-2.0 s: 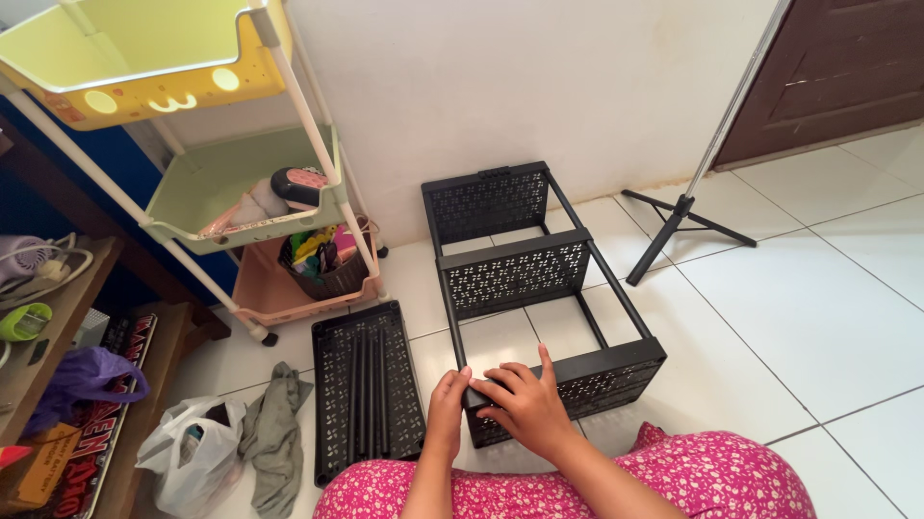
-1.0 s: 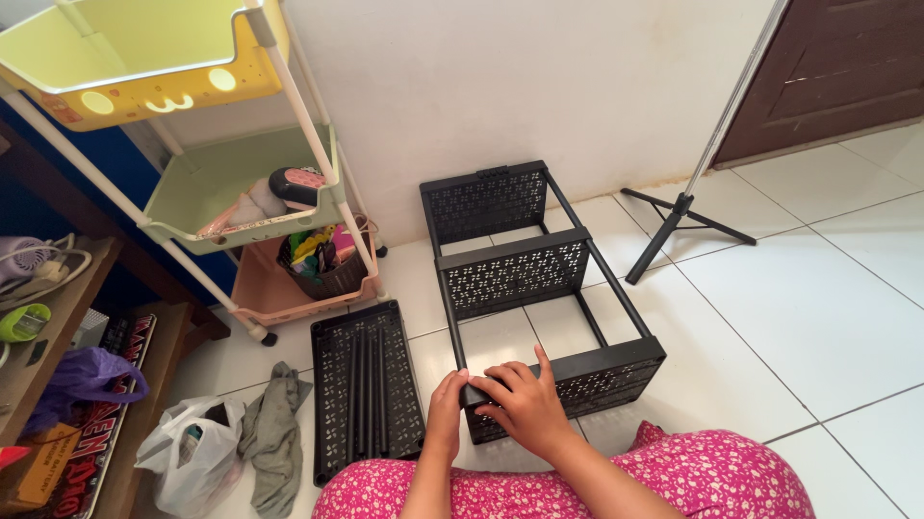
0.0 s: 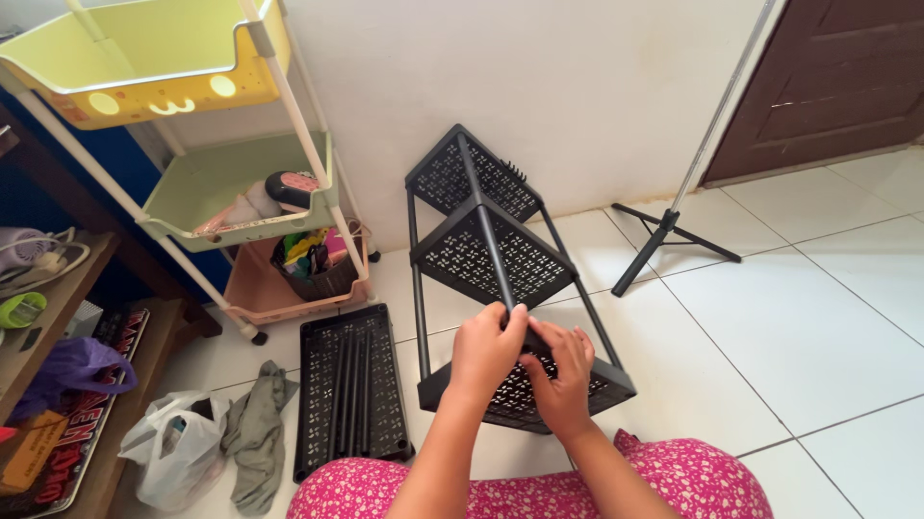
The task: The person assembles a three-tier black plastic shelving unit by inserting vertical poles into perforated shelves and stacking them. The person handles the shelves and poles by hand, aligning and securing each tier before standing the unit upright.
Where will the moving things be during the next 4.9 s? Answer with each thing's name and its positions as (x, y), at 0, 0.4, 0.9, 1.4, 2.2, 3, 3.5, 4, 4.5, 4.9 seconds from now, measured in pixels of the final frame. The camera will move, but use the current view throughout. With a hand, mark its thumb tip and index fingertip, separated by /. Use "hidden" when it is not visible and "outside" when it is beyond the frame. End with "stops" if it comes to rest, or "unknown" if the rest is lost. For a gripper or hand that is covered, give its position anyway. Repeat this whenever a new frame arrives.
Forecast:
black plastic three-tier shelving unit: (498, 270) (479, 268) stops
left hand: (521, 306)/(509, 327) (556, 300)/(536, 315) (471, 309)/(462, 306) (431, 308)/(428, 302) (439, 314)/(447, 327) (435, 318)/(427, 301) (435, 325)/(438, 316) (437, 325)/(438, 311) stops
right hand: (520, 355)/(534, 321) (549, 343)/(556, 316) stops

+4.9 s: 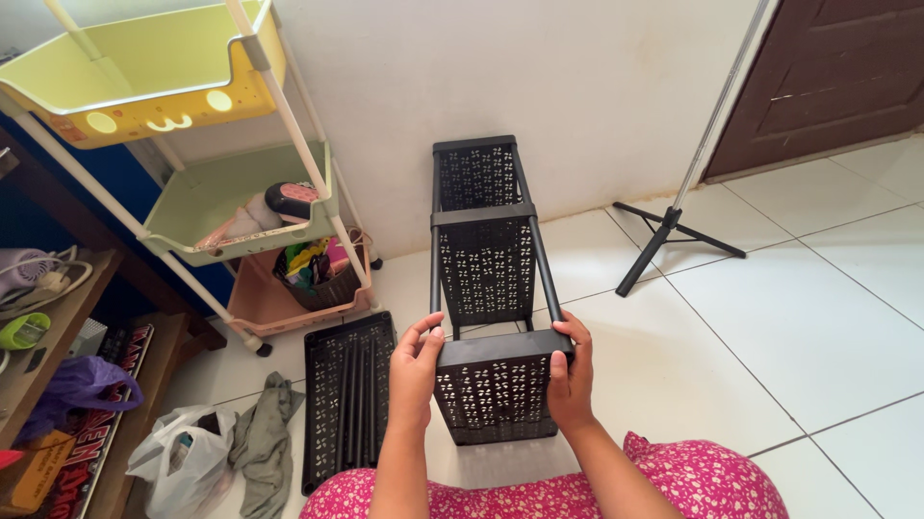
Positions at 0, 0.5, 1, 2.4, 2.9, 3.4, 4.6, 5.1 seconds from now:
left hand: (440, 332)/(442, 317) (439, 332)/(437, 327) (440, 333)/(439, 328) (425, 331)/(436, 326) (429, 336)/(437, 327) (434, 332)/(441, 325) (421, 326)/(441, 340) (427, 327)/(441, 340)

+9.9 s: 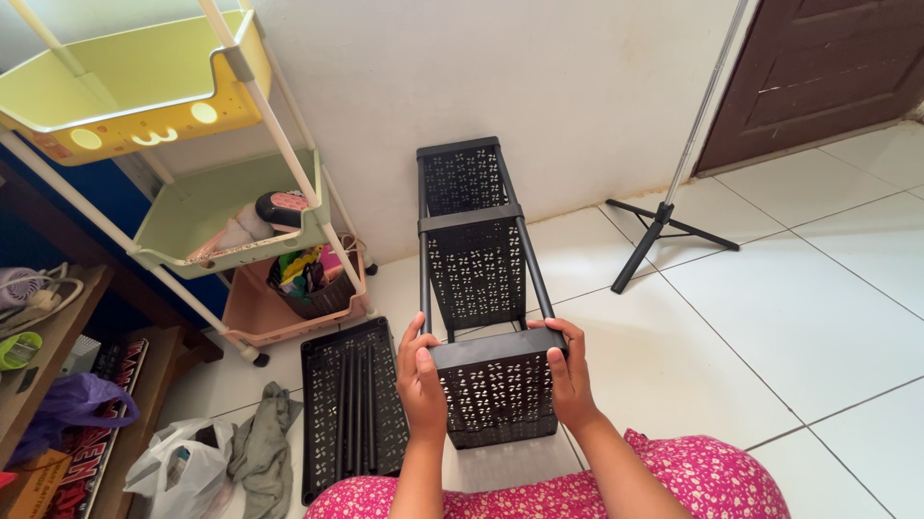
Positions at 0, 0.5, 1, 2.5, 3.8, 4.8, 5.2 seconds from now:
black plastic three-tier shelving unit: (478, 281) (479, 281) (478, 281) (480, 282) (493, 275) stops
left hand: (420, 350)/(439, 344) (423, 346)/(439, 343) (422, 345)/(438, 341) (452, 324)/(454, 320) (479, 317)/(476, 305) (474, 314)/(479, 311) (474, 316)/(479, 314)

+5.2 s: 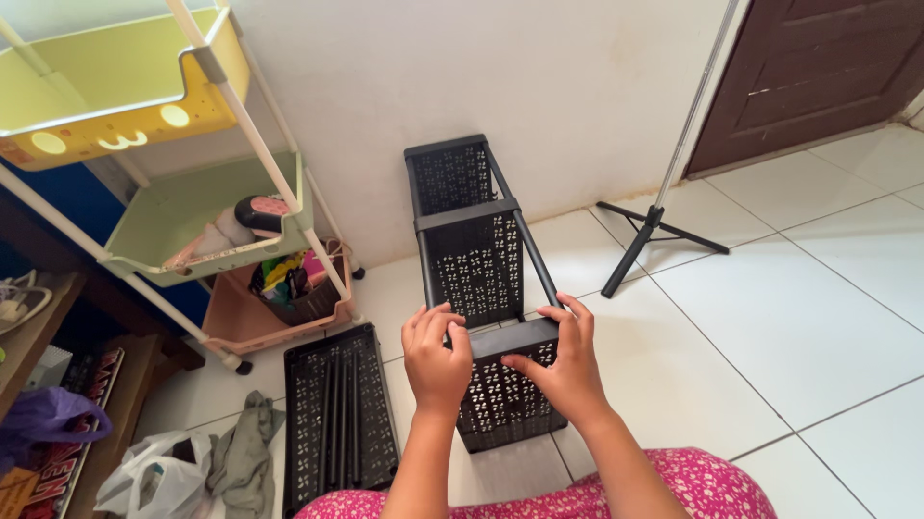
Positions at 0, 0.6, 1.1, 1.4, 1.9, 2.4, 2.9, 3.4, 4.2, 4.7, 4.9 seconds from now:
black plastic three-tier shelving unit: (476, 280) (478, 280) (476, 277) (480, 282) (485, 279) (490, 284) (468, 299) (472, 301) (484, 307) stops
left hand: (453, 324)/(459, 322) (415, 355)/(416, 338) (455, 409)/(461, 411) (449, 401)/(464, 404) (424, 394)/(419, 389) (405, 393)/(403, 383) (399, 396)/(395, 388) (414, 396)/(418, 387) (430, 397)/(423, 374) (428, 395)/(428, 376) (430, 395)/(437, 383)
right hand: (503, 360)/(543, 308) (516, 354)/(554, 310) (522, 354)/(560, 309) (525, 353)/(566, 313) (550, 332)/(590, 306) (551, 348)/(565, 317) (588, 341)/(591, 335) (604, 346)/(604, 341) (430, 440)/(432, 400) (429, 437)/(434, 394) (431, 434)/(437, 393)

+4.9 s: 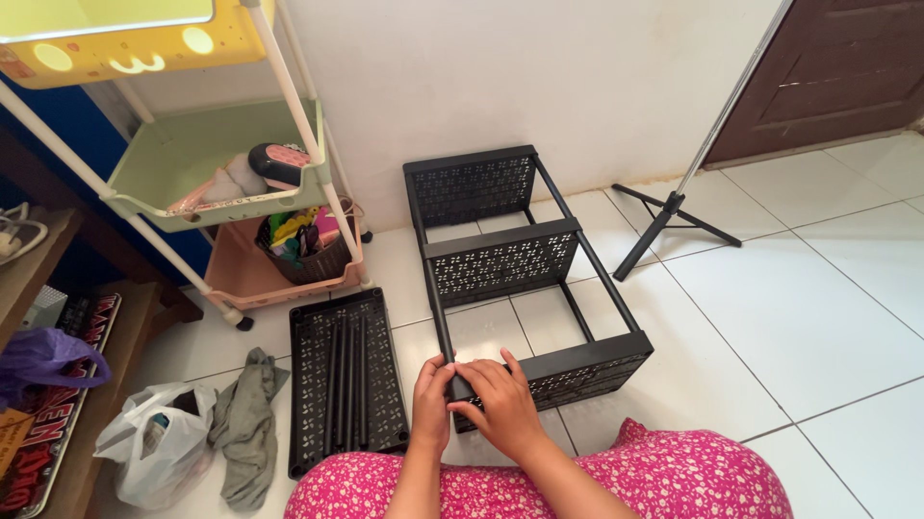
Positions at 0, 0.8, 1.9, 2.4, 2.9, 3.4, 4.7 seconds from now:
black plastic three-tier shelving unit: (508, 280) (503, 276) (514, 256) stops
left hand: (447, 367)/(453, 355) (460, 350)/(462, 354) (589, 295)/(573, 294) (496, 295)/(480, 295) (493, 290)/(478, 295) (493, 291)/(479, 296) (488, 284)/(484, 292)
right hand: (451, 406)/(460, 365) (467, 391)/(475, 352) (601, 331)/(593, 312) (600, 334)/(597, 316) (598, 302)/(607, 270) (558, 306)/(553, 292) (584, 310)/(570, 295)

